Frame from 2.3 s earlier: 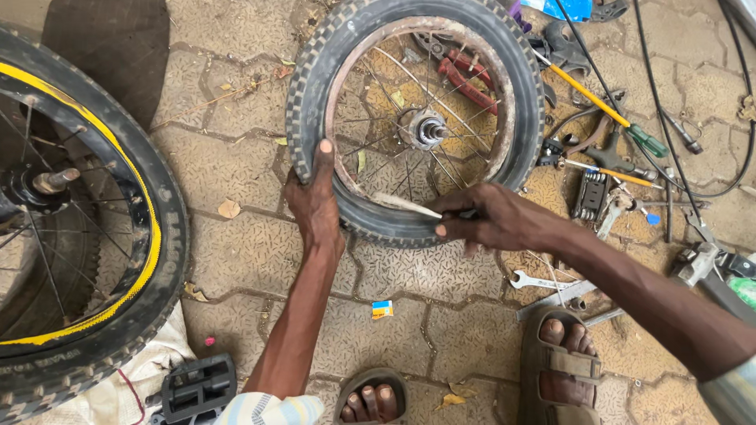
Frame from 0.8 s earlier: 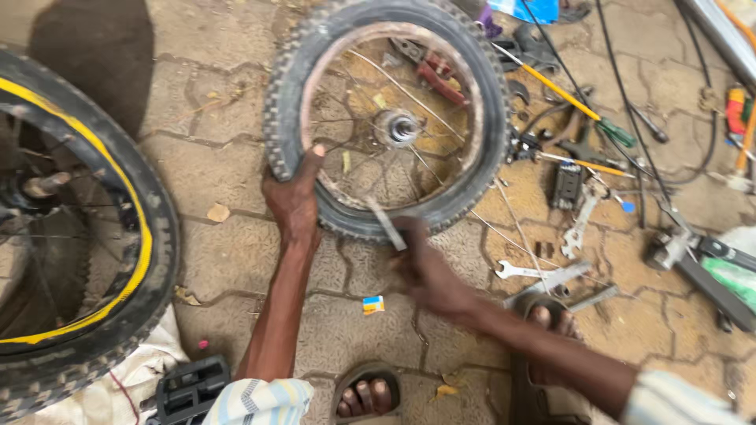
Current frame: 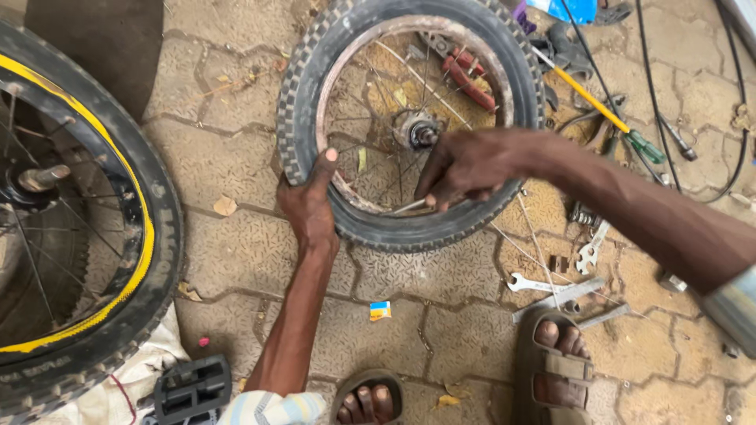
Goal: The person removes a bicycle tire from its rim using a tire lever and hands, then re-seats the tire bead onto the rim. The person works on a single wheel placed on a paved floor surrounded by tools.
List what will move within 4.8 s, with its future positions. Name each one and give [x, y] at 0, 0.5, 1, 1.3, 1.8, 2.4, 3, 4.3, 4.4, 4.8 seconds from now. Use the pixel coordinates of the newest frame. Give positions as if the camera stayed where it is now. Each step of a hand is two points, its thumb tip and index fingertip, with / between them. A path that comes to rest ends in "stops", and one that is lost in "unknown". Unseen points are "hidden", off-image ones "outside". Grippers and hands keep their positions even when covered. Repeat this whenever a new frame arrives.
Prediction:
metal tire lever with brown handle: [432, 199] [389, 255] [401, 247] [451, 230] [444, 196] [433, 199] [394, 247] [460, 211] [452, 203] [433, 194]
left hand: [333, 156]/[318, 150] [332, 152]/[319, 151] [345, 124]/[331, 123] [327, 113]/[306, 117] [344, 163]/[331, 163] [341, 162]/[333, 185] [343, 155]/[340, 163] [340, 163]/[333, 165] [340, 160]/[337, 174] [347, 166]/[339, 170]
right hand: [434, 202]/[422, 207] [386, 272]/[377, 245] [403, 270]/[398, 234] [444, 250]/[431, 223] [458, 210]/[433, 201] [444, 208]/[428, 210] [399, 255]/[380, 241] [471, 215]/[452, 210] [466, 204]/[445, 202] [455, 193]/[436, 196]

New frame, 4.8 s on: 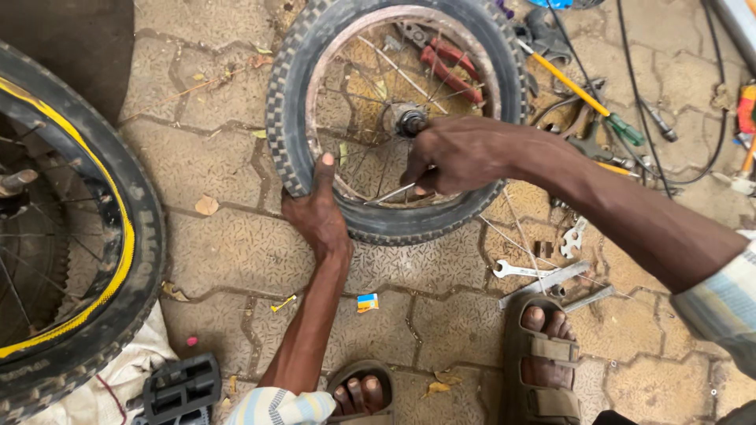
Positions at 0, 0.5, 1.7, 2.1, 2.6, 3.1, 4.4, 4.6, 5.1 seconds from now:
small bicycle wheel with rusty rim and grey tire: [399, 113] [399, 112] [399, 111] [405, 113] [395, 144] [397, 148] [406, 158] [410, 163] [417, 160]
metal tire lever with brown handle: [416, 184] [414, 182] [419, 196] [383, 238] [409, 239] [405, 232] [460, 235] [449, 237] [412, 288]
left hand: [328, 160]/[322, 164] [328, 159]/[320, 161] [324, 152]/[317, 157] [326, 152]/[321, 161] [319, 192]/[304, 186] [399, 82]/[353, 34] [390, 80]/[338, 50] [397, 74]/[354, 63] [411, 71]/[359, 59]
right hand: [437, 182]/[419, 186] [428, 173]/[424, 189] [417, 202]/[403, 194] [380, 233]/[381, 218] [409, 242]/[388, 237] [410, 226]/[387, 229] [477, 242]/[452, 241] [458, 244]/[428, 244] [411, 310]/[399, 297]

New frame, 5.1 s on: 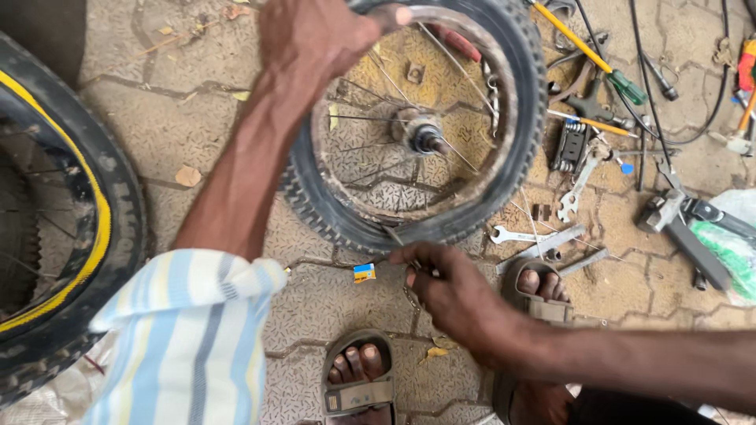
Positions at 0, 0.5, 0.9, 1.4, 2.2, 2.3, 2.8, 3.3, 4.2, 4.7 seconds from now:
metal tire lever with brown handle: [409, 255] [403, 280] [452, 256] [448, 224] [412, 203] [404, 212] [374, 249] [438, 287] [402, 270] [402, 270]
left hand: [405, 19]/[346, 6] [421, 19]/outside [360, 41]/outside [323, 117]/[299, 122] [330, 135]/[315, 137] [329, 135]/[317, 148] [332, 128]/[317, 139] [337, 113]/[314, 120] [359, 186]/[337, 168] [340, 163]/[323, 149]
right hand: [408, 277]/[395, 264] [395, 307]/[382, 289] [476, 265]/[449, 241] [449, 234]/[434, 219] [434, 195]/[413, 195] [393, 224]/[367, 219] [369, 271]/[356, 246] [448, 308]/[426, 288] [368, 229]/[363, 191] [362, 252]/[360, 174]

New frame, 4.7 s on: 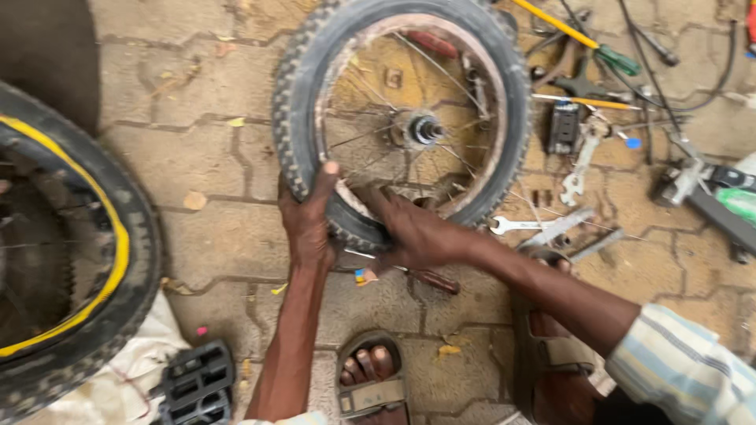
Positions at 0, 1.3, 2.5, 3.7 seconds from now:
small bicycle wheel with rusty rim and grey tire: [402, 123] [304, 132] [273, 69] [291, 65]
left hand: [332, 171]/[318, 162] [225, 93]/[195, 87] [248, 172]/[214, 159] [265, 173]/[240, 162]
right hand: [361, 254]/[353, 180] [431, 125]/[441, 113] [325, 162]/[295, 130] [296, 136]/[283, 130]

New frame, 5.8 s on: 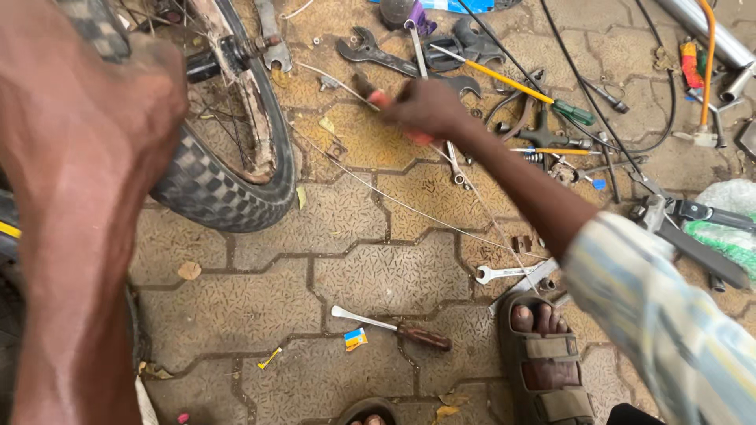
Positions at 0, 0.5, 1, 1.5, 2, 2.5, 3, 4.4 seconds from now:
small bicycle wheel with rusty rim and grey tire: [189, 77] [211, 72] [210, 76] [208, 80] [134, 165] [315, 191] [320, 200] [329, 195]
red-handled pliers: [392, 109] [538, 67] [548, 64] stops
large black open-ended wrench: [399, 65] [399, 65] [398, 61] [408, 128] [451, 107] stops
left hand: [156, 72]/outside [179, 60]/outside unknown
right hand: [380, 107]/[405, 114] [455, 77]/[457, 68] [415, 62]/[413, 54] [419, 91]/[415, 97] [390, 84]/[386, 84] [303, 200]/[300, 206] [266, 227]/[274, 242] [282, 240]/[285, 246]

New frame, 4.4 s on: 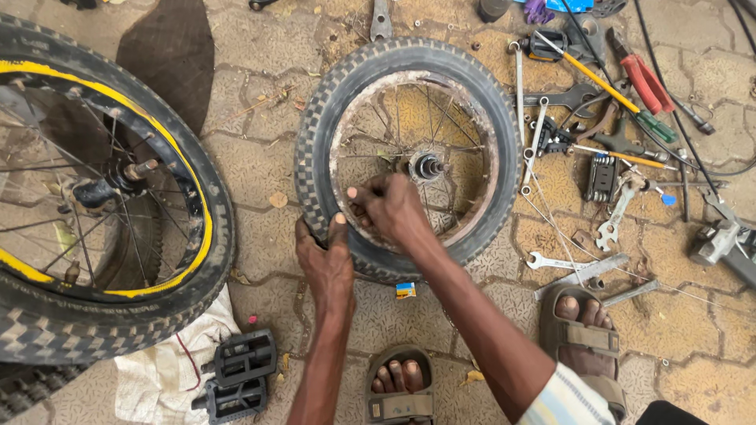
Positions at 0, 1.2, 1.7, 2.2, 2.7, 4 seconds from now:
small bicycle wheel with rusty rim and grey tire: [409, 161] [356, 134] [360, 138] [367, 136] stops
left hand: [342, 219]/[328, 211] [307, 193]/[296, 188] [331, 229]/[308, 210] [341, 226]/[317, 216] [343, 228]/[324, 220] [345, 230]/[316, 217]
right hand: [359, 193]/[359, 201] [494, 218]/[495, 223] [505, 185]/[505, 167] [351, 196]/[346, 189] [351, 203]/[343, 204] [351, 202]/[344, 204]

